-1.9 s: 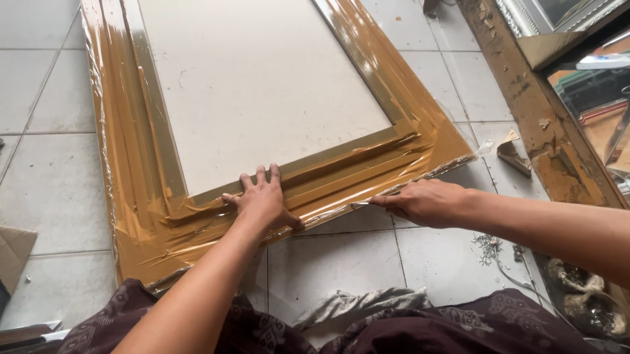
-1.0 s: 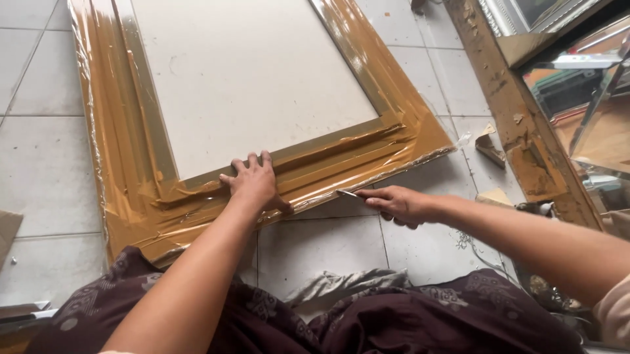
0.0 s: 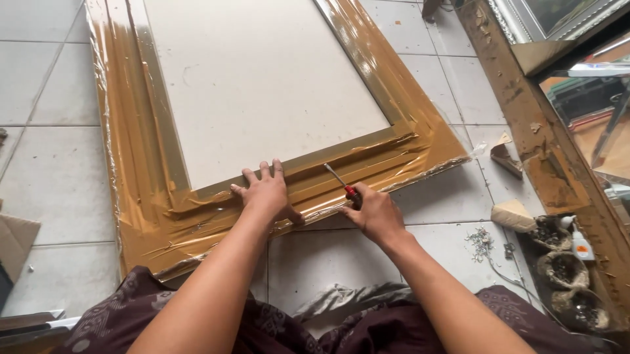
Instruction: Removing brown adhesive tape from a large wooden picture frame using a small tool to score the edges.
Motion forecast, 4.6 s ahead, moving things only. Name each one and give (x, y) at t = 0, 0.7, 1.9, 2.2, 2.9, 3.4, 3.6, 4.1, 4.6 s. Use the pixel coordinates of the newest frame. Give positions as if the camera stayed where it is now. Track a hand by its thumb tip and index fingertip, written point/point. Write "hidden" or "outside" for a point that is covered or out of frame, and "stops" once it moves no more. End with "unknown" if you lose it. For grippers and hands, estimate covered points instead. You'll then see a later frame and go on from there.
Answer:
screwdriver with red and black handle: (348, 189) (352, 175) (472, 180) (362, 188) (342, 206) stops
left hand: (285, 202)/(277, 160) (286, 207)/(273, 157) (297, 206)/(278, 156) (277, 184)/(276, 154) (275, 193)/(271, 158) (294, 216)/(271, 161) (294, 213)/(273, 158) (295, 214)/(272, 158) (290, 212)/(271, 158)
right hand: (343, 210)/(349, 198) (341, 199)/(344, 182) (462, 198)/(470, 190) (369, 200)/(364, 190) (353, 212)/(336, 205) (351, 216)/(344, 212) (356, 204)/(343, 198) stops

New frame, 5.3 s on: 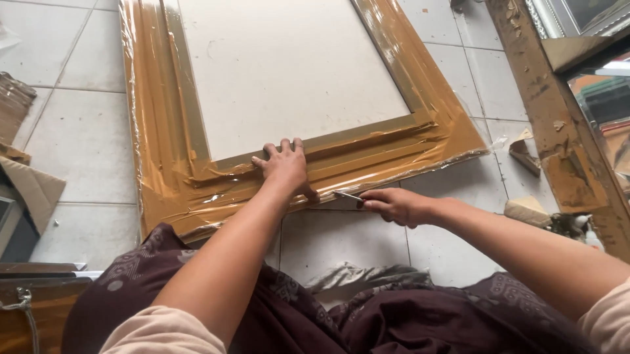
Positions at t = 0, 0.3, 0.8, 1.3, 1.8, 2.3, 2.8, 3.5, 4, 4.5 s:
screwdriver with red and black handle: (361, 201) (367, 213) (331, 178) (331, 175) (333, 173) (333, 170) (339, 166) (330, 175) (333, 179) (341, 170)
left hand: (313, 195)/(295, 141) (299, 171)/(295, 138) (295, 169)/(294, 140) (303, 170)/(296, 142) (301, 171)/(296, 142) (300, 172)/(297, 142) (300, 174)/(295, 142) (301, 171)/(296, 142) (299, 169)/(297, 141) (296, 167)/(298, 139)
right hand: (367, 202)/(359, 206) (364, 189)/(356, 203) (336, 195)/(332, 181) (337, 191)/(333, 178) (338, 195)/(335, 178) (333, 188)/(336, 173) stops

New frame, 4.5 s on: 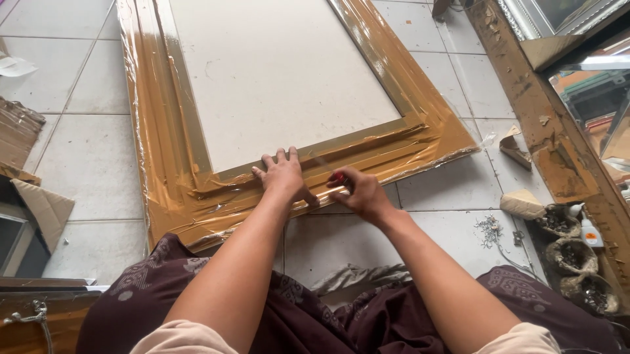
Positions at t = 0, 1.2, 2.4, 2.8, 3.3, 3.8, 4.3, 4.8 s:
large picture frame wrapped in brown tape: (279, 69) (300, 76) (273, 46) (258, 50) (266, 56) stops
screwdriver with red and black handle: (339, 177) (534, 195) (412, 159) (380, 158) (353, 196) (350, 192) (348, 191) (344, 195)
left hand: (294, 175)/(295, 148) (359, 163)/(339, 190) (282, 192)/(270, 152) (303, 193)/(270, 147) (294, 200)/(268, 150) (285, 196)/(268, 151) (285, 195)/(269, 153) (297, 169)/(267, 156)
right hand: (329, 198)/(330, 180) (515, 198)/(522, 197) (405, 150)/(411, 144) (368, 160)/(376, 155) (358, 209)/(352, 194) (362, 203)/(350, 189) (361, 205)/(349, 191) (357, 211)/(342, 193)

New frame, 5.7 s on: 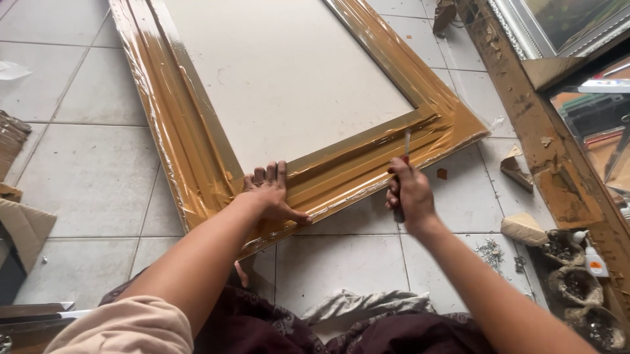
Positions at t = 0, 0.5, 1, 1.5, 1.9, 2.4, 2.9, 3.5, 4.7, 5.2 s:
screwdriver with red and black handle: (404, 165) (344, 188) (349, 184) (346, 184) (354, 180) (355, 174) (369, 178) (442, 191) (440, 169) (414, 216)
left hand: (315, 223)/(282, 165) (316, 222)/(282, 164) (315, 221)/(283, 164) (316, 222)/(283, 164) (316, 221)/(284, 164) (317, 221)/(285, 164) (321, 222)/(286, 164) (324, 220)/(291, 162) (391, 280)/(364, 220) (368, 277)/(344, 232)
right hand: (394, 160)/(390, 172) (350, 196)/(348, 191) (351, 197)/(351, 185) (346, 196)/(346, 182) (351, 194)/(352, 182) (344, 192)/(346, 176) (358, 198)/(360, 181) (435, 213)/(437, 197) (433, 160)/(439, 143) (402, 233)/(408, 215)

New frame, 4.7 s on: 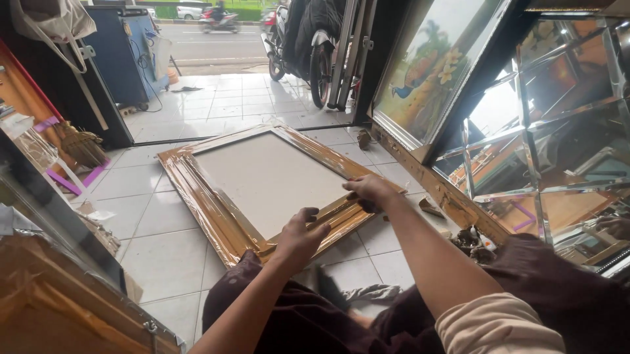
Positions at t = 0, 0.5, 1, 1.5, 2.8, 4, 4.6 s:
screwdriver with red and black handle: (354, 194) (351, 223) (360, 236) (351, 239) (355, 228) (624, 351) (351, 227)
black slip-on sandal: (330, 289) (330, 289) (330, 289) (330, 289) (317, 195) outside hidden
left hand: (330, 227)/(317, 212) (326, 243)/(314, 233) (336, 252)/(322, 239) (318, 232)/(309, 227) (325, 238)/(323, 227) (599, 346)/(578, 325) (309, 220)/(297, 216)
right hand: (346, 187)/(353, 184) (345, 229)/(351, 227) (352, 245)/(355, 242) (347, 251)/(352, 247) (352, 242)/(363, 230) outside (353, 232)/(352, 225)

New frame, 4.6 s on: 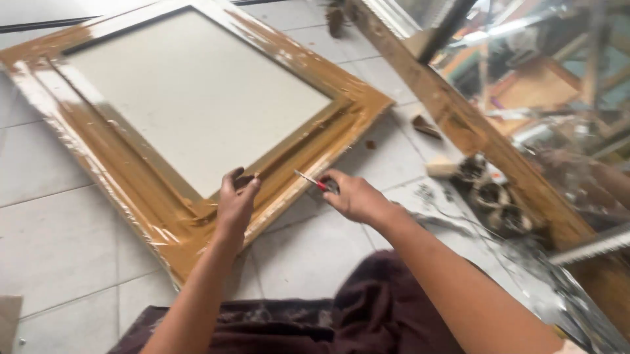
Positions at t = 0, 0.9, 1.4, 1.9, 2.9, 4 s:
screwdriver with red and black handle: (322, 186) (293, 202) (296, 204) (303, 209) (318, 185) (285, 195)
left hand: (259, 180)/(239, 170) (238, 196)/(229, 182) stops
right hand: (327, 196)/(323, 181) (296, 208)/(297, 202) (309, 214)/(294, 202) (303, 216)/(298, 208) (304, 194)/(321, 205) (281, 202)/(278, 197)

